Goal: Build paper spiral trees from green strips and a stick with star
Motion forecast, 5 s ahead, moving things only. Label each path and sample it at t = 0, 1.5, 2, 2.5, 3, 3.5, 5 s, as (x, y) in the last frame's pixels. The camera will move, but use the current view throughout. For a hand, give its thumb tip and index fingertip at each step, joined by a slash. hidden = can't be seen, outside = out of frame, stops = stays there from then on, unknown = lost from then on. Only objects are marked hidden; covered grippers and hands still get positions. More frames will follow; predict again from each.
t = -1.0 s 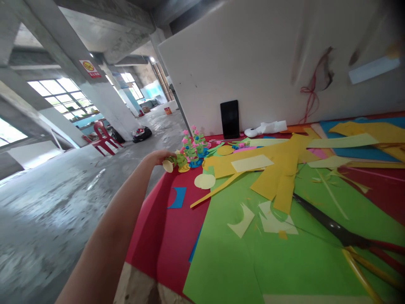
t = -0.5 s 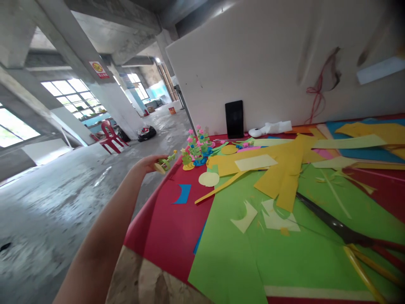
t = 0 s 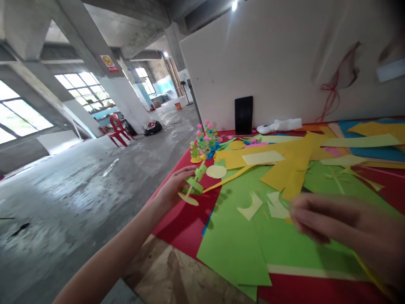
green paper spiral tree with yellow star and pale base: (196, 181) (288, 199) (289, 201) (304, 190) (298, 198) (296, 200) (299, 195)
left hand: (193, 170)/(195, 168) (276, 194)/(279, 186) (258, 174)/(273, 175) (274, 191)/(275, 180) (293, 215)/(279, 192) (294, 219)/(284, 188) (287, 214)/(284, 181)

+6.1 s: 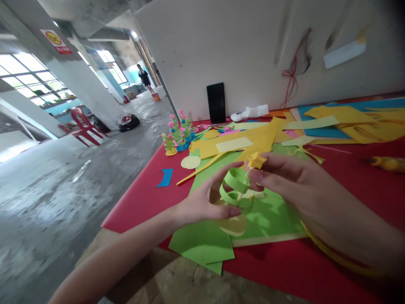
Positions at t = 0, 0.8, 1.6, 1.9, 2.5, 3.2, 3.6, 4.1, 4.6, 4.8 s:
green paper spiral tree with yellow star and pale base: (238, 189) (234, 190) (247, 169) (249, 167) (253, 162) (253, 163) (255, 164) (225, 169) (161, 150) (164, 151)
left hand: (246, 213)/(244, 162) (243, 219)/(244, 165) (236, 192)/(231, 158) (236, 191)/(231, 159) (229, 175)/(229, 173) (237, 168)/(238, 168) (258, 172)/(255, 170) (225, 172)/(219, 174) (155, 150)/(156, 150) (158, 152)/(159, 152)
right hand: (247, 175)/(247, 174) (245, 175)/(241, 172) (258, 149)/(258, 154) (259, 149)/(260, 153) (262, 143)/(262, 148) (265, 144)/(264, 151) (266, 146)/(265, 152) (258, 151)/(256, 151) (262, 148)/(260, 152) (261, 147)/(260, 152)

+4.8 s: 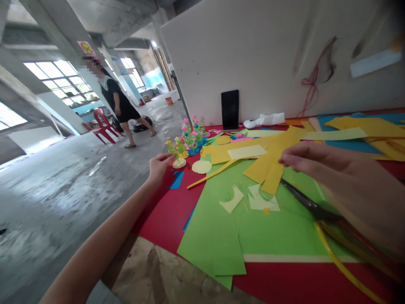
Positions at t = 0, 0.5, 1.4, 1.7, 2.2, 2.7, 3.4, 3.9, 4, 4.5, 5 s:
green paper spiral tree with yellow star and pale base: (177, 153) (182, 151) (188, 147) (188, 147) (188, 147) (188, 146) (187, 149) (187, 150) stops
left hand: (171, 154)/(171, 154) (175, 153)/(175, 153) (185, 149)/(185, 149) (185, 150)/(185, 150) (184, 152)/(184, 151) (185, 152)/(184, 151) (190, 160)/(189, 158) (191, 162)/(190, 160) (191, 163)/(190, 160) (192, 165)/(192, 163) (192, 166)/(192, 163)
right hand: (284, 158)/(280, 162) (285, 157)/(280, 160) (287, 156)/(281, 160) (286, 157)/(280, 159) (287, 157)/(281, 160) (285, 159)/(281, 163) (282, 161)/(279, 163) (281, 162)/(279, 165) (281, 163)/(278, 164) (278, 164)/(275, 169) (267, 169)/(265, 174)

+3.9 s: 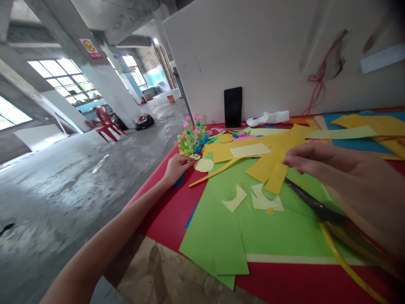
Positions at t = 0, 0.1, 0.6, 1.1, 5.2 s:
green paper spiral tree with yellow star and pale base: (189, 149) (189, 149) (188, 149) (188, 150) (283, 174)
left hand: (193, 160)/(192, 158) (193, 161)/(192, 158) (194, 163)/(194, 161) (194, 164)/(194, 162) (258, 214)/(264, 221)
right hand: (288, 161)/(285, 164) (288, 162)/(284, 163) (284, 163)/(281, 167) (273, 168)/(271, 173) unknown

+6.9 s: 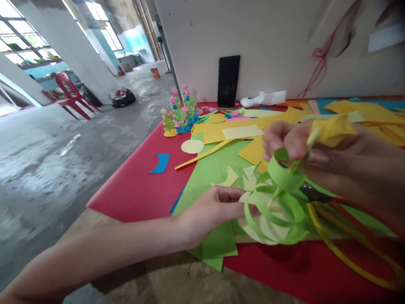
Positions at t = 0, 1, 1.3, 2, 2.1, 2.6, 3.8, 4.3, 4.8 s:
green paper spiral tree with yellow star and pale base: (283, 191) (282, 194) (287, 189) (277, 190) (274, 189) (276, 148) (264, 160) (269, 152) (268, 150)
left hand: (265, 212)/(269, 209) (265, 211)/(265, 210) (269, 211)/(264, 210) (273, 216)/(266, 211) (273, 217)/(267, 212) (232, 175)/(252, 185) (259, 200)/(267, 206) (274, 224)/(294, 231) (264, 160)/(257, 153)
right hand: (304, 156)/(291, 159) (296, 159)/(293, 163) (306, 152)/(302, 156) (296, 160)/(285, 162) (291, 156)/(281, 157) (297, 123)/(294, 116) (275, 140)/(279, 137) (282, 128)/(283, 128) (279, 129)/(279, 129)

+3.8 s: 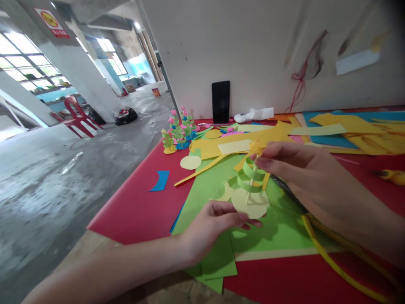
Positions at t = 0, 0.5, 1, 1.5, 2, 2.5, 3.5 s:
green paper spiral tree with yellow star and pale base: (252, 178) (255, 171) (253, 169) (193, 145) (176, 142) stops
left hand: (251, 215)/(259, 222) (264, 239)/(283, 245) (252, 178)/(245, 172) (197, 152)/(194, 152) (170, 145)/(170, 145) (170, 145)/(170, 145) (160, 140)/(162, 140)
right hand: (257, 162)/(259, 159) (262, 151)/(263, 151) (258, 153)/(259, 153) (264, 146)/(259, 143) (264, 147)/(258, 147) (270, 151)/(262, 147) (268, 146)/(259, 147)

